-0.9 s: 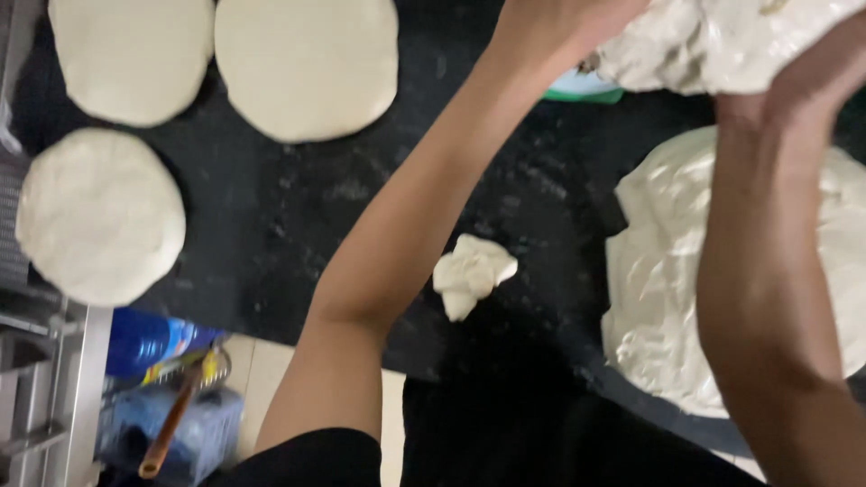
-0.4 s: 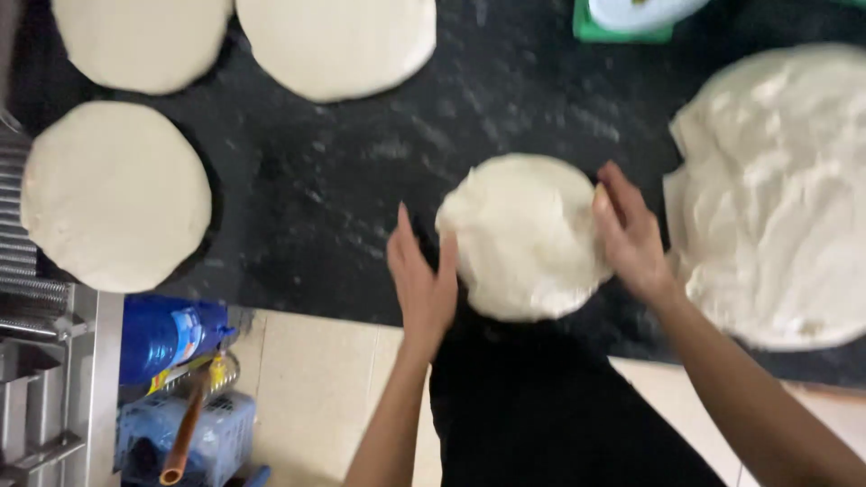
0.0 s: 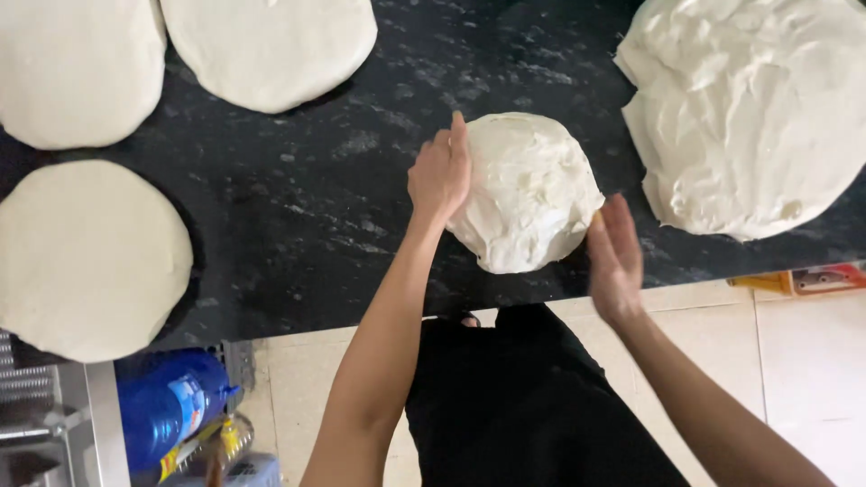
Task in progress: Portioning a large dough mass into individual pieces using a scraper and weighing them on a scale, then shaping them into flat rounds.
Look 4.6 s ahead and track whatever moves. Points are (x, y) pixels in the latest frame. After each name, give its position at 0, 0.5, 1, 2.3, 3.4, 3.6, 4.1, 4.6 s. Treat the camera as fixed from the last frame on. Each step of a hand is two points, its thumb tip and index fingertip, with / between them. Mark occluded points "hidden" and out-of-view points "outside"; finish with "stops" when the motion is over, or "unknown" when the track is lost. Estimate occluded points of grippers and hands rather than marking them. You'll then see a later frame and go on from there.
rounded portion of white dough: (522, 192) (499, 179) (495, 180) (395, 194) (382, 219) (336, 219) (307, 235) (318, 242)
left hand: (459, 125)/(460, 144) (429, 205)/(425, 192) (493, 113)/(460, 99) (367, 122)/(356, 120) (322, 176)/(361, 184) (261, 202)/(304, 199) (259, 168)/(256, 159) (292, 156)/(289, 164)
right hand: (597, 220)/(610, 191) (536, 130)/(523, 117) (562, 171)/(559, 158) (421, 116)/(438, 125) (418, 163)/(413, 179) (358, 159)/(362, 177) (329, 188)/(356, 184) (305, 170)/(337, 177)

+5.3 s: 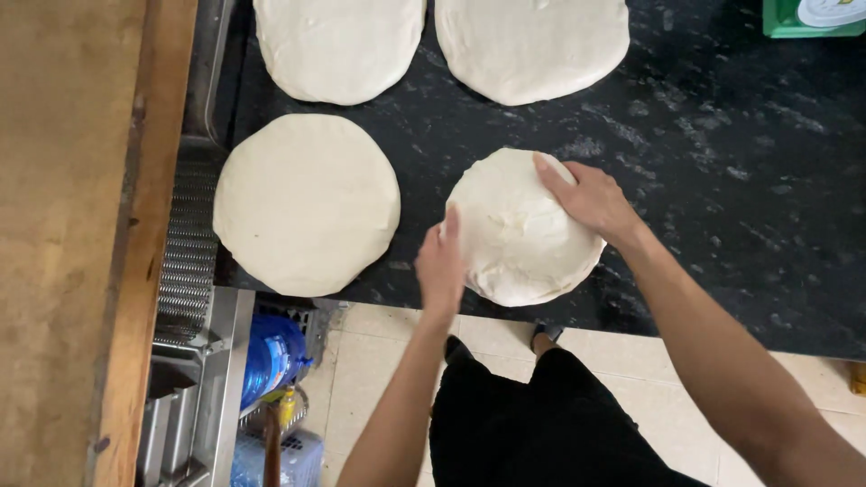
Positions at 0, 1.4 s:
rounded portion of white dough: (525, 227) (503, 192)
left hand: (446, 205)/(455, 221) (526, 153)/(531, 113)
right hand: (537, 159)/(547, 176) (472, 149)/(475, 105)

